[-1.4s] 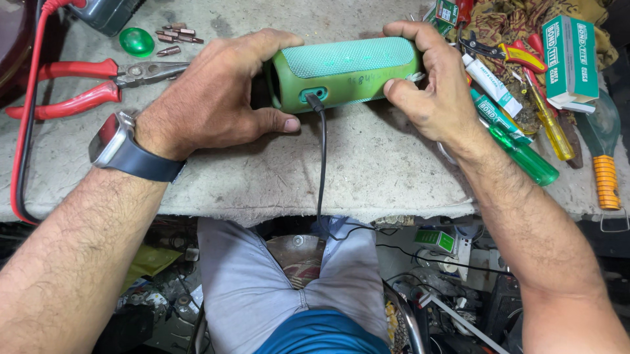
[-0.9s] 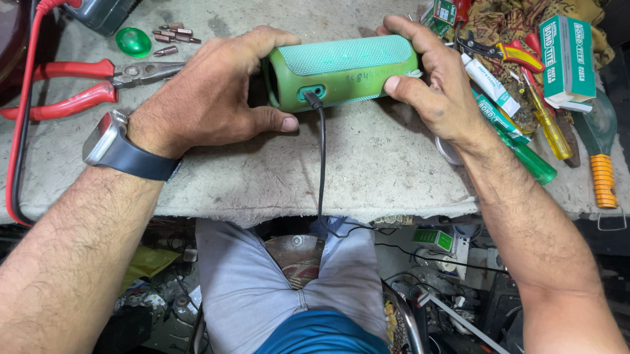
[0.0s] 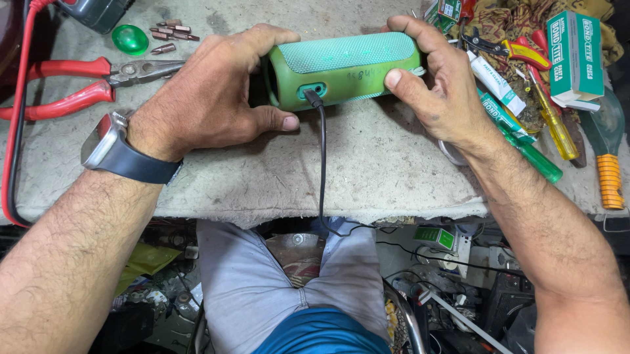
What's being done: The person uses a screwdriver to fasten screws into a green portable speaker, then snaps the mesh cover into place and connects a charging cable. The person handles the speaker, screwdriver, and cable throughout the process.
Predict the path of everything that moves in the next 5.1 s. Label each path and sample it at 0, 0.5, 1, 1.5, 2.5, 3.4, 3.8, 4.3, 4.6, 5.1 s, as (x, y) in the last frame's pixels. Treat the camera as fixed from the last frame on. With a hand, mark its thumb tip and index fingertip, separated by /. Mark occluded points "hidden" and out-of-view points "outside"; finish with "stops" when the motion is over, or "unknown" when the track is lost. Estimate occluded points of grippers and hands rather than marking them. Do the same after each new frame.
left hand: (298, 132)/(298, 42) (296, 132)/(299, 41) (296, 132)/(300, 41) (296, 132)/(297, 38) (296, 130)/(298, 35) (294, 129)/(298, 32) (293, 126)/(307, 32) (292, 127)/(305, 37) (291, 126)/(306, 34) (295, 112)/(335, 43)
right hand: (390, 79)/(392, 24) (390, 79)/(392, 24) (389, 80)/(392, 26) (388, 81)/(392, 27) (387, 80)/(391, 25) (385, 81)/(392, 26) (392, 80)/(392, 19) (385, 106)/(389, 18) (382, 109)/(387, 17) (371, 115)/(386, 10)

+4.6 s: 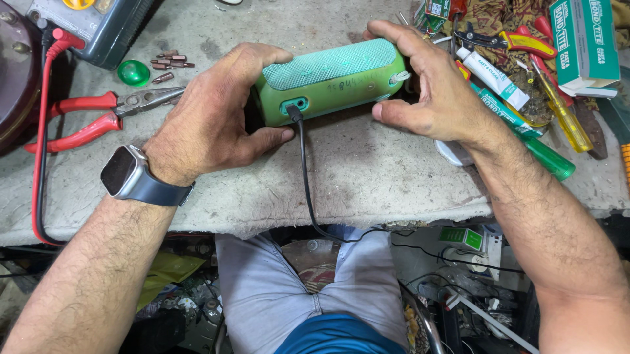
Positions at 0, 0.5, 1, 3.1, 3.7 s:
green portable speaker: (332, 81) (332, 78) (332, 78) (315, 82) (333, 71)
left hand: (284, 140)/(287, 54) (288, 126)/(316, 59) (289, 122)/(319, 66) (303, 134)/(300, 78) (292, 122)/(304, 61)
right hand: (376, 115)/(371, 26) (367, 122)/(371, 18) (367, 124)/(371, 18) (442, 195)/(449, 193) (440, 184)/(450, 181)

